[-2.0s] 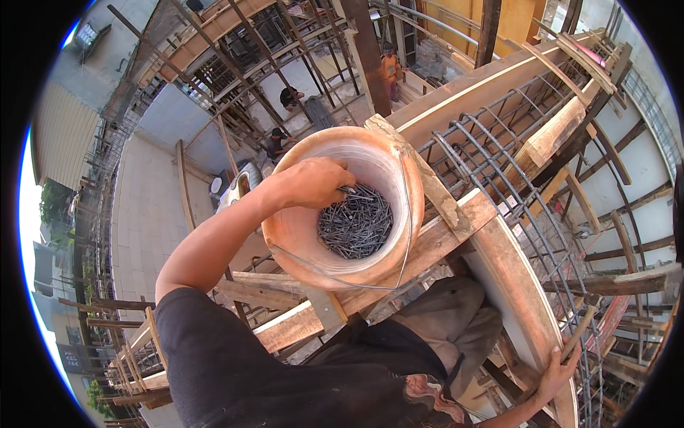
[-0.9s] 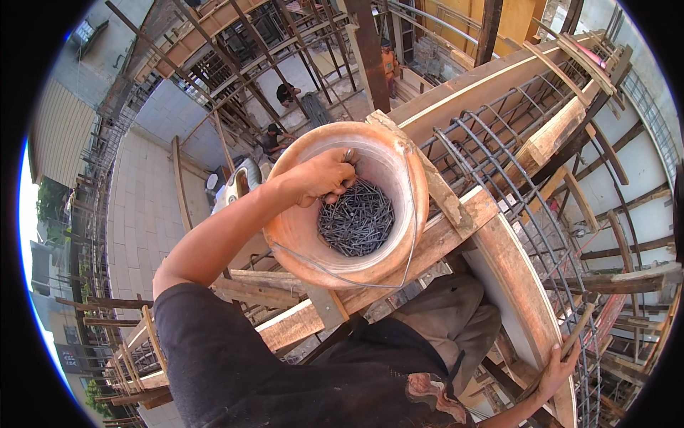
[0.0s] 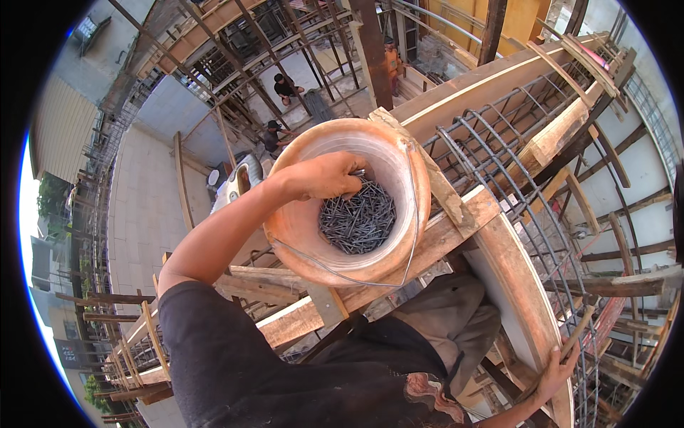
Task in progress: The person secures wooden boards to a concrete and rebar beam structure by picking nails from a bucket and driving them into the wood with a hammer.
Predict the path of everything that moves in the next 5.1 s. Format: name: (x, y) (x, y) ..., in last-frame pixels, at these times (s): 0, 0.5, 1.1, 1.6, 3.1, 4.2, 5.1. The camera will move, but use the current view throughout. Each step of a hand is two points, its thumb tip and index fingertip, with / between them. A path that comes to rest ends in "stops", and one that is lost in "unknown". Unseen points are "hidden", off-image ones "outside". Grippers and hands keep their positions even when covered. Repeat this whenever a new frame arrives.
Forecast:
handful of steel nails: (356, 173) (366, 187) (368, 182) (346, 161) (340, 162) (374, 181) hidden
left hand: (360, 191)/(368, 190) (364, 199)/(359, 188) (372, 203)/(375, 189) (367, 162)/(367, 164) (367, 154)/(360, 163) (375, 194)/(387, 185) (326, 186)/(325, 184)

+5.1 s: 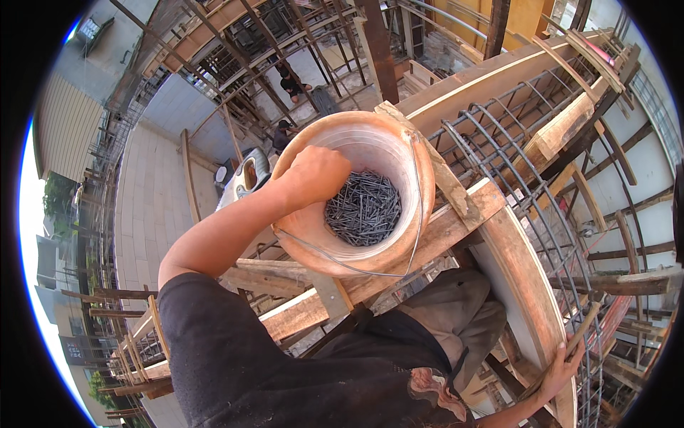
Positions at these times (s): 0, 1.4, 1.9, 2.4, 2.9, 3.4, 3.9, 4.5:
handful of steel nails: hidden (374, 175) (348, 156) (346, 163) (344, 170) (355, 166) (353, 172) (351, 179)
left hand: (331, 179)/(330, 177) (366, 184)/(375, 174) (354, 166)/(362, 161) (344, 188)/(350, 185) (346, 186)/(346, 186) (355, 179)/(358, 176) (353, 194)/(354, 184) (349, 203)/(347, 191)

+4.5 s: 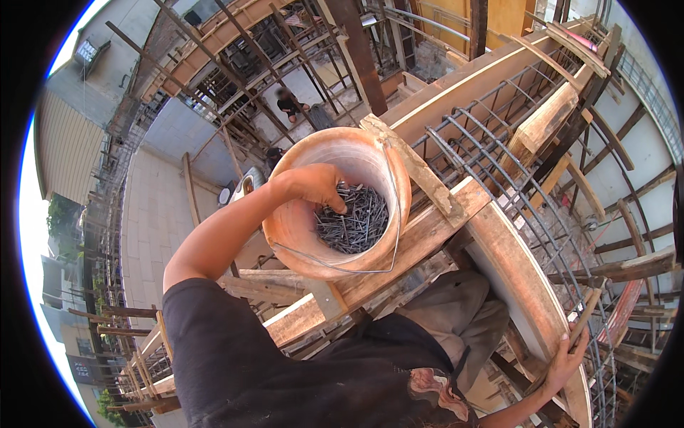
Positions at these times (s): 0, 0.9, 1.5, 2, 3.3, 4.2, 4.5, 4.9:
wooden-handled hammer: (578, 326) (579, 326) (584, 335) (586, 343) (561, 345) (564, 328) (569, 343) outside
handful of steel nails: (342, 189) (349, 172) (421, 309) (520, 230) (492, 218) hidden hidden hidden
left hand: (341, 212)/(340, 201) (365, 161)/(371, 172) (443, 311)/(446, 323) (519, 226)/(527, 215) (495, 229)/(492, 223) (494, 216)/(486, 208) (488, 265)/(480, 250) (388, 168)/(385, 184)
right hand: (568, 335)/(580, 322) (569, 335)/(581, 323) (574, 343)/(587, 333) (571, 354)/(581, 343) (553, 350)/(565, 348) (554, 340)/(566, 335) (557, 352)/(563, 348) outside

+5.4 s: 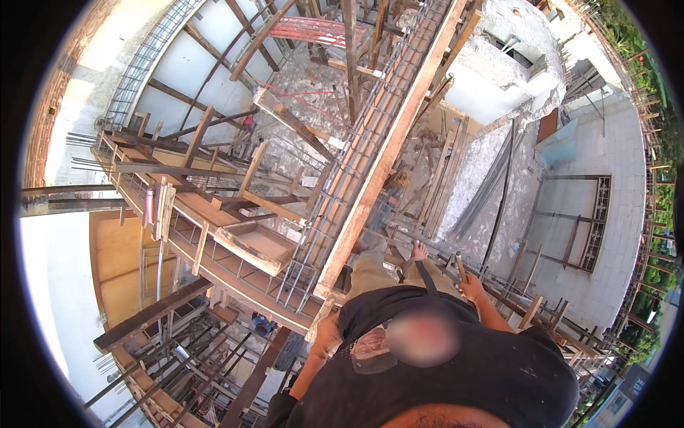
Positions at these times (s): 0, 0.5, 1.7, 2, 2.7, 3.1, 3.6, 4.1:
wooden-handled hammer: (463, 274) (454, 272) (448, 285) (448, 283) (443, 292) (448, 305) (449, 301) (453, 245)
left hand: (348, 320)/(348, 309) (351, 314)/(350, 310) (347, 307)/(348, 304) (331, 313)/(331, 309) (354, 188)/(353, 192) (366, 172)/(363, 172) (364, 157)/(360, 160) (367, 159)/(363, 163)
right hand: (459, 284)/(461, 281) (452, 283)/(457, 279) (447, 291)/(450, 288) (445, 291)/(450, 288) (438, 295)/(443, 294) (444, 305)/(442, 307) (448, 299)/(445, 301) (453, 253)/(452, 255)

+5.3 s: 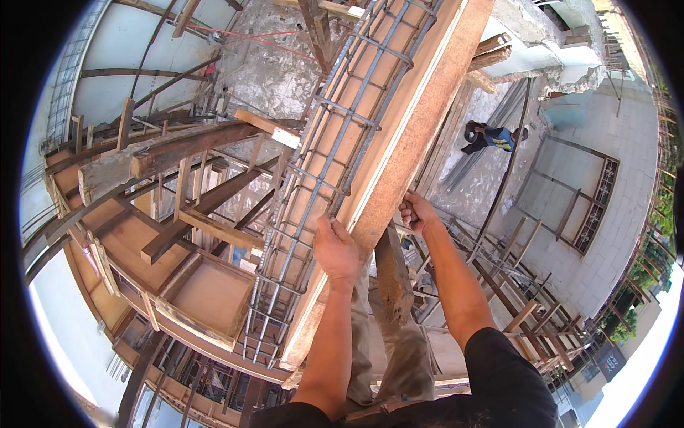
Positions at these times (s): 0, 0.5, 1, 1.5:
wooden-handled hammer: (410, 208) (454, 264) (455, 262) (453, 242)
handful of steel nails: hidden (385, 340) (399, 196) (388, 173)
left hand: (336, 221)/(331, 220) (382, 333)/(385, 327) (399, 193)/(399, 193) (377, 172)/(380, 170)
right hand: (405, 193)/(401, 193) (442, 289)/(442, 285) (439, 285)/(440, 283) (440, 273)/(441, 271)

